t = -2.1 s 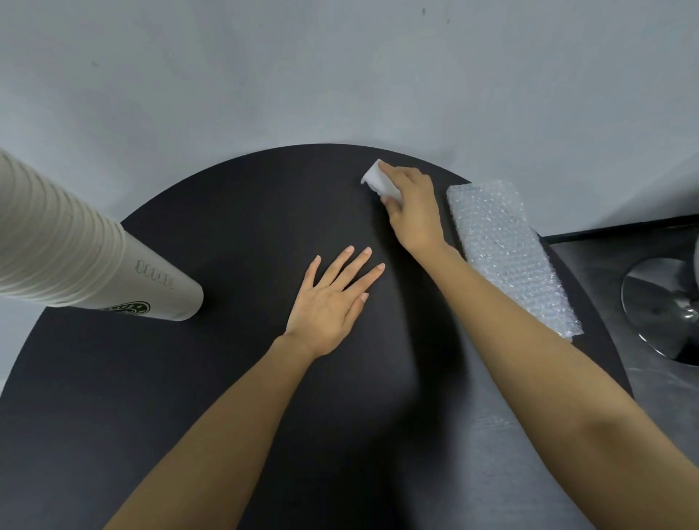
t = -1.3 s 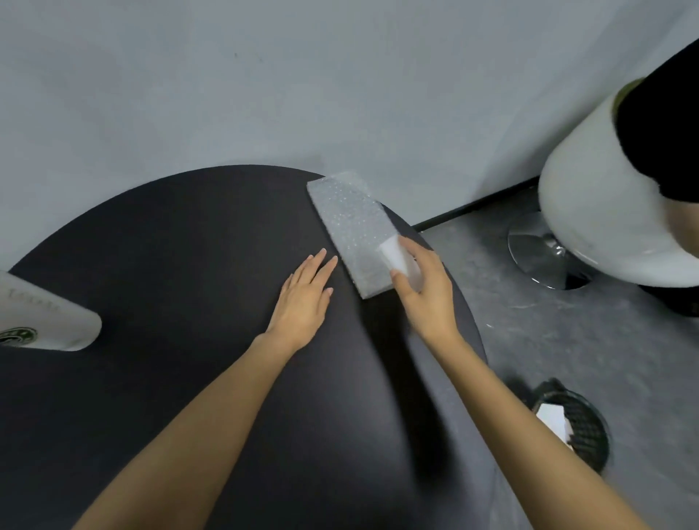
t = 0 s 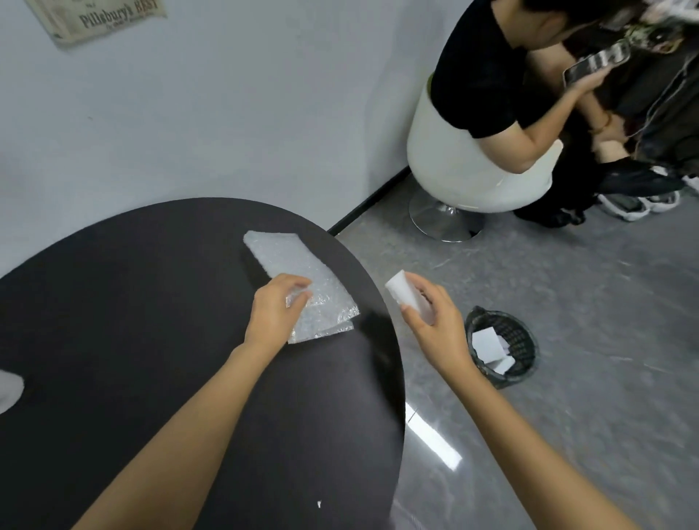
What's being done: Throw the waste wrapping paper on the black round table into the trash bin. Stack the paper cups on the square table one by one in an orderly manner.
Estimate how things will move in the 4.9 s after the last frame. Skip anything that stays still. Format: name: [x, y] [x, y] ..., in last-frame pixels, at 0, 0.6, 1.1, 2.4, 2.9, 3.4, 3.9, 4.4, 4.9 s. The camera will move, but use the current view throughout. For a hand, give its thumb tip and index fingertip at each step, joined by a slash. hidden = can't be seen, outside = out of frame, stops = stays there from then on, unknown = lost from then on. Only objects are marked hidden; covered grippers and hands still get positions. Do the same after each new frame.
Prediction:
folded white tissue: [407, 294] [604, 373] [649, 340] [512, 348] [560, 334] hidden hidden hidden hidden
bubble wrap sheet: [303, 283] [497, 350] [556, 328] [495, 353] [501, 360] [501, 360] hidden hidden hidden
left hand: [306, 293]/[309, 282] [490, 346]/[490, 293] [551, 326]/[552, 316] [486, 344]/[484, 327] [527, 328]/[532, 328] outside outside unknown
right hand: [404, 307]/[404, 275] [595, 387]/[600, 357] [640, 350]/[647, 325] [511, 349]/[520, 342] [572, 343]/[568, 335] outside outside unknown

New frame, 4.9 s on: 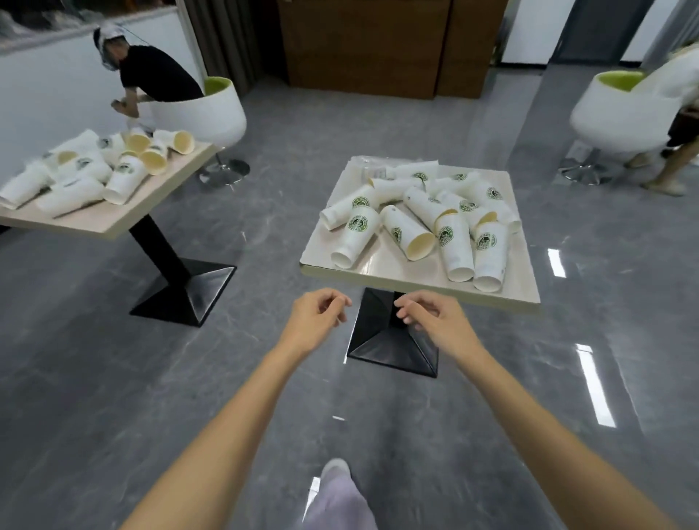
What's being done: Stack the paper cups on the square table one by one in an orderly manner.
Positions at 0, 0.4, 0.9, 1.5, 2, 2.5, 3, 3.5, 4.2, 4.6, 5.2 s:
white paper cup with green logo: [355, 236] [355, 236] [355, 236] [362, 236] [358, 228] [349, 210] [347, 217] [358, 216] [362, 210] [365, 200] [364, 204]
white paper cup with green logo: [346, 208] [346, 208] [346, 208] [346, 208] [346, 208] [346, 208] [349, 211] [368, 186] [386, 192] [375, 195] hidden
left hand: [339, 299]/[351, 309] [339, 246]/[349, 252] [360, 216]/[364, 214] [377, 237]/[365, 205] [375, 232]/[362, 195] [362, 216]/[349, 174] [360, 223]/[349, 181] [370, 225]/[363, 178] [374, 218]/[370, 174] [382, 206]/[374, 166] [379, 207]/[371, 171]
right hand: [406, 305]/[395, 307] [390, 254]/[382, 255] [403, 216]/[397, 216] [406, 203]/[401, 201] [397, 196]/[391, 196] [375, 190]/[375, 187] [371, 196]/[370, 190] [396, 175]/[394, 164] [405, 180]/[398, 167] [388, 178]/[384, 171] [416, 190]/[413, 181]

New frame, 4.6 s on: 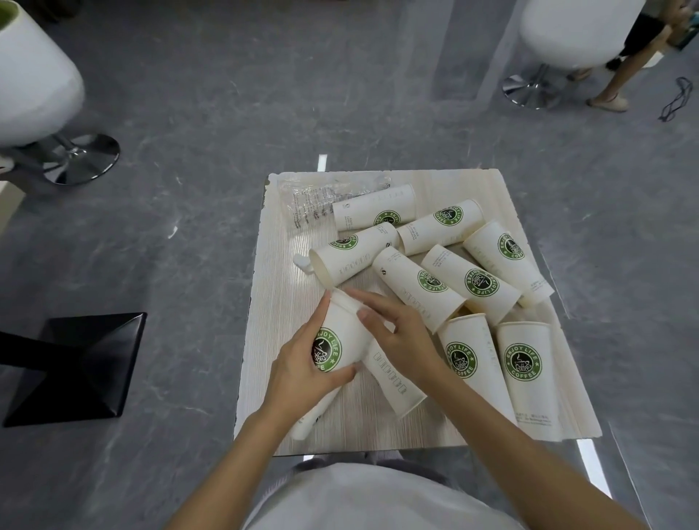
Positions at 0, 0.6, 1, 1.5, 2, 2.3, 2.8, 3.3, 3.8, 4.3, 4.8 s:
white paper cup with green logo: [325, 358] [324, 360] [333, 361] [338, 362] [320, 370] [314, 364] [331, 361] [341, 362] [346, 352] [361, 360] [357, 366]
white paper cup with green logo: [393, 374] [393, 374] [393, 374] [399, 356] [392, 353] [408, 309] [390, 313] [364, 329] hidden hidden hidden
white paper cup with green logo: [476, 367] [476, 367] [476, 367] [476, 367] [476, 367] [476, 367] [476, 367] [476, 367] [476, 367] [479, 374] [469, 402]
left hand: [360, 369]/[328, 291] [355, 367]/[322, 292] [360, 373]/[333, 297] [367, 375]/[343, 299] [348, 382]/[320, 306] [344, 378]/[315, 301] [358, 385]/[344, 300] [374, 382]/[354, 294] [380, 366]/[360, 283] [393, 377]/[374, 295] [393, 382]/[370, 297]
right hand: [360, 310]/[348, 291] [411, 312]/[403, 293] [451, 360]/[445, 339] [426, 371]/[426, 351] [423, 361]/[424, 334] [456, 318]/[456, 283] [424, 296]/[410, 267] [387, 311]/[376, 288] [408, 308]/[403, 281] [479, 320]/[471, 306] [457, 347]/[449, 329]

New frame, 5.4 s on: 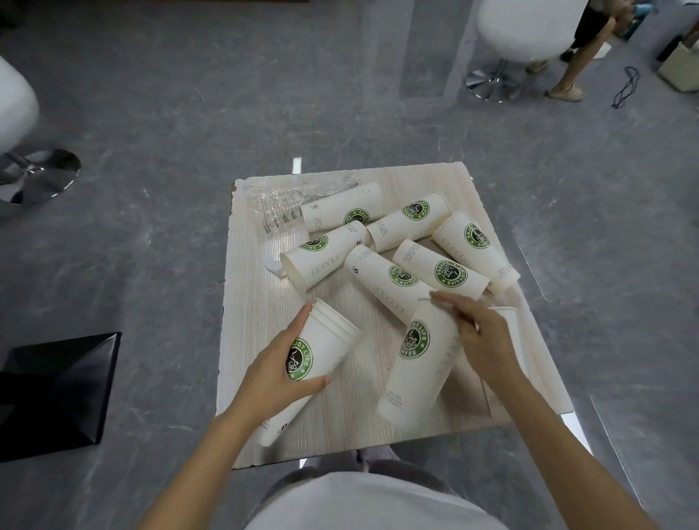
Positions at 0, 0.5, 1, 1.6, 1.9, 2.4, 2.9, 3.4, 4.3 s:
white paper cup with green logo: [301, 369] [315, 371] [328, 372] [342, 368] [328, 369] [307, 374] [309, 371] [321, 376] [338, 365]
white paper cup with green logo: [419, 364] [405, 299] [363, 335] hidden hidden hidden hidden hidden hidden
white paper cup with green logo: [388, 282] [388, 282] [388, 282] [388, 282] [388, 282] [393, 308] [404, 308] [356, 344] hidden
left hand: [335, 383]/[312, 302] [342, 397]/[337, 310] [364, 388]/[347, 299] [380, 378]/[360, 296] [363, 377]/[340, 299] [340, 382]/[317, 304] [340, 384]/[324, 303] [356, 388]/[336, 304] [377, 367]/[356, 288]
right hand: [458, 321]/[432, 296] [455, 272]/[445, 248] [392, 314]/[381, 291] [418, 307]/[410, 284] [430, 303]/[449, 280] [435, 313]/[449, 288] [458, 289]/[450, 261] [390, 321]/[371, 296] [452, 286]/[443, 270]

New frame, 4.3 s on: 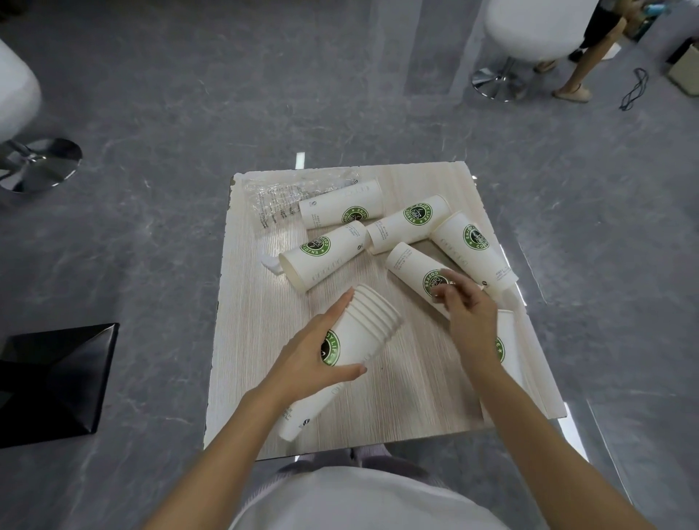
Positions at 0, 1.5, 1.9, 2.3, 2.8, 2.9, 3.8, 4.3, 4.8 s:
white paper cup with green logo: [330, 364] [302, 364] [307, 374] [313, 379] [322, 380] [324, 379] [336, 383] [317, 383] [309, 389]
white paper cup with green logo: [430, 280] [405, 287] [380, 311] [357, 331] hidden hidden hidden hidden hidden
white paper cup with green logo: [506, 355] [506, 355] [506, 355] [506, 355] [506, 355] [506, 355] [501, 366] [466, 349] [421, 296]
left hand: [369, 367]/[350, 287] [336, 368]/[323, 290] [344, 384]/[336, 301] [352, 385]/[341, 302] [366, 384]/[357, 297] [373, 382]/[362, 297] [382, 382]/[369, 303] [362, 382]/[351, 302] [352, 390]/[346, 308]
right hand: [448, 287]/[439, 271] [458, 282]/[457, 248] [416, 292]/[400, 267] [389, 304]/[375, 282] [387, 315]/[374, 293] [389, 316]/[377, 295] [479, 310]/[467, 302] [463, 295]/[446, 286] [461, 259]/[450, 239]

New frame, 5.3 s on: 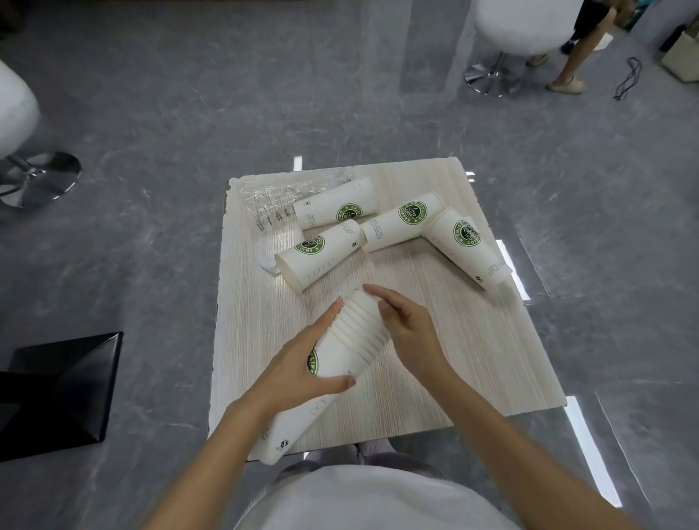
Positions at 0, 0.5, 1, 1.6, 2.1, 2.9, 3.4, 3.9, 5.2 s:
white paper cup with green logo: [313, 385] [307, 388] [281, 380] [239, 371] [230, 373] [245, 376] [256, 388] [276, 385] [302, 346]
white paper cup with green logo: [320, 255] [320, 255] [320, 255] [320, 255] [319, 252] [315, 246] [322, 277] [321, 295] hidden
left hand: [358, 380]/[341, 297] [350, 375]/[334, 296] [326, 353]/[294, 281] [276, 342]/[237, 285] [264, 342]/[224, 289] [285, 361]/[258, 287] [299, 376]/[277, 298] [317, 367]/[286, 289] [349, 321]/[321, 248]
right hand: [380, 303]/[365, 288] [365, 308]/[353, 291] [327, 284]/[317, 268] [295, 286]/[270, 246] [300, 287]/[263, 257] [308, 227]/[336, 189] [331, 249]/[338, 232] [333, 265]/[347, 239] [361, 248]/[352, 238]

